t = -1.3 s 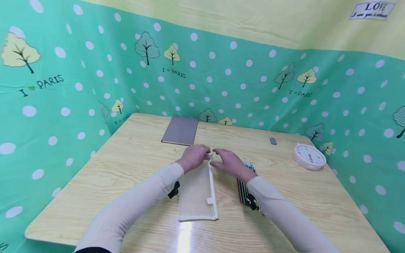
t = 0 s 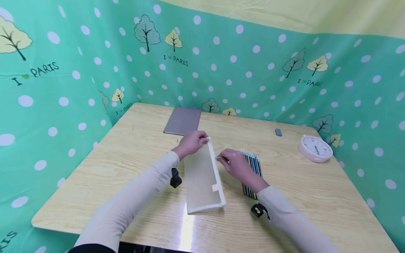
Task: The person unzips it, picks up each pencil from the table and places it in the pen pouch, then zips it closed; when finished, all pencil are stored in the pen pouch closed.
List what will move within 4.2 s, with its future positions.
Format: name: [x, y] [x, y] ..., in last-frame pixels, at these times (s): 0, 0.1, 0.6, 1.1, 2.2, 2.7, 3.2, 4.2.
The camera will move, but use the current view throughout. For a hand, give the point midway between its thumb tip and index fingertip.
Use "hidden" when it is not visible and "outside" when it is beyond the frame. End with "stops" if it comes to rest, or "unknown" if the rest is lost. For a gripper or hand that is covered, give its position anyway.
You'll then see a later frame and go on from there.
translucent white zip pen pouch: [203, 177] [199, 179] [193, 174] [197, 169] [205, 158] [207, 157] [205, 157] [203, 156]
black pencil: hidden hidden [263, 179] [263, 179] [263, 179] [263, 179] [263, 181] [255, 158]
left hand: [207, 142] [204, 141] [196, 138] [194, 133] [201, 141] [203, 140] [202, 141] [200, 141]
right hand: [215, 161] [213, 169] [213, 198] [214, 188] [237, 160] [261, 161] [259, 164] [260, 136]

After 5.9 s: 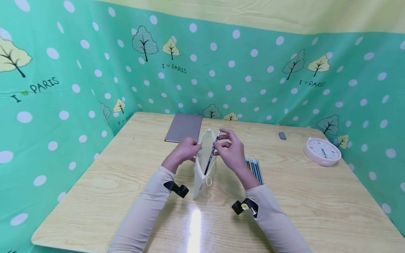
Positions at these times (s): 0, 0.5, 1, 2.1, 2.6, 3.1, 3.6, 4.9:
black pencil: [211, 154] [208, 156] hidden [198, 161] [199, 159] [200, 158] stops
teal pencil: hidden hidden hidden [261, 183] [261, 169] [232, 139] [223, 139] [209, 149]
right hand: [214, 137] [211, 141] [211, 144] [257, 163] [257, 144] [247, 117] [239, 117] [212, 133]

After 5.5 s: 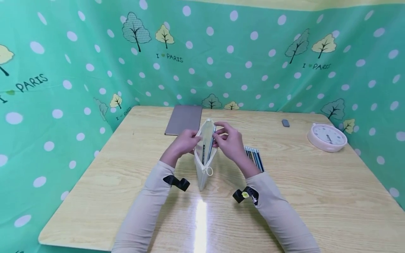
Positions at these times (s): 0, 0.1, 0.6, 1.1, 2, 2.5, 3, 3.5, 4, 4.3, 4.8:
teal pencil: [211, 144] [210, 144] [210, 144] [209, 145] [203, 156] [202, 156] [201, 156] [203, 157] [203, 155] stops
dark blue pencil: [263, 175] [263, 175] [263, 175] [263, 175] [263, 175] [267, 174] [263, 158] [229, 131] [216, 138] [213, 140] [212, 142]
right hand: [211, 129] [212, 130] [211, 131] [210, 131] [255, 146] [255, 154] [255, 135] [242, 108] [226, 115] [220, 118] [215, 124]

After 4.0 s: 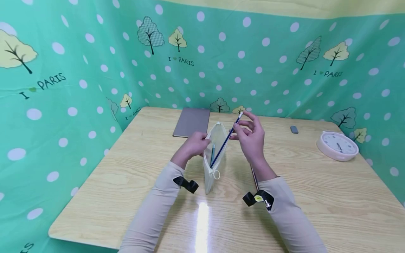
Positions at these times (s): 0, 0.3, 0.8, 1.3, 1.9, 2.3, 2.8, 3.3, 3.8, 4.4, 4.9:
dark blue pencil: [227, 140] [224, 142] [222, 144] [220, 147] [219, 148] [219, 148] [218, 149] hidden hidden hidden hidden
right hand: [237, 118] [231, 121] [225, 127] [220, 133] [219, 134] [219, 135] [219, 135] [233, 127] [261, 148] [264, 157] [263, 155]

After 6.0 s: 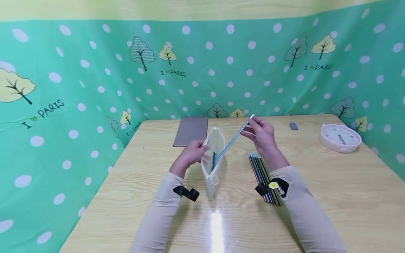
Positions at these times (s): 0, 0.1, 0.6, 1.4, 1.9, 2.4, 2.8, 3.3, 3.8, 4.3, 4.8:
light blue pencil: [234, 140] [232, 141] [222, 146] [220, 148] [217, 148] [217, 149] [216, 149] hidden hidden hidden hidden
navy striped pencil: [270, 179] [270, 179] [270, 179] [270, 179] [270, 179] [270, 179] [270, 179] [270, 179] [270, 179] [273, 180] [268, 167]
right hand: [247, 119] [245, 120] [226, 130] [219, 135] [217, 136] [216, 139] [216, 139] [229, 132] [258, 157] [258, 160] [254, 144]

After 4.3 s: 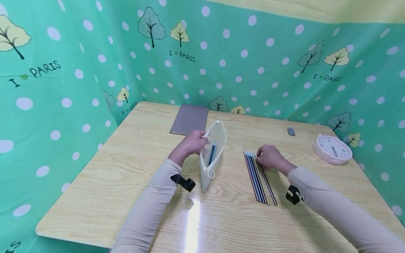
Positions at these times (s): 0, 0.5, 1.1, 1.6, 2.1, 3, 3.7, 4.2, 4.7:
navy striped pencil: [268, 181] [266, 168] [240, 133] [229, 137] [223, 141] [220, 144] [218, 150] hidden hidden
right hand: [256, 160] [257, 144] [257, 109] [243, 116] [231, 122] [221, 131] [227, 131] [255, 157] [253, 158]

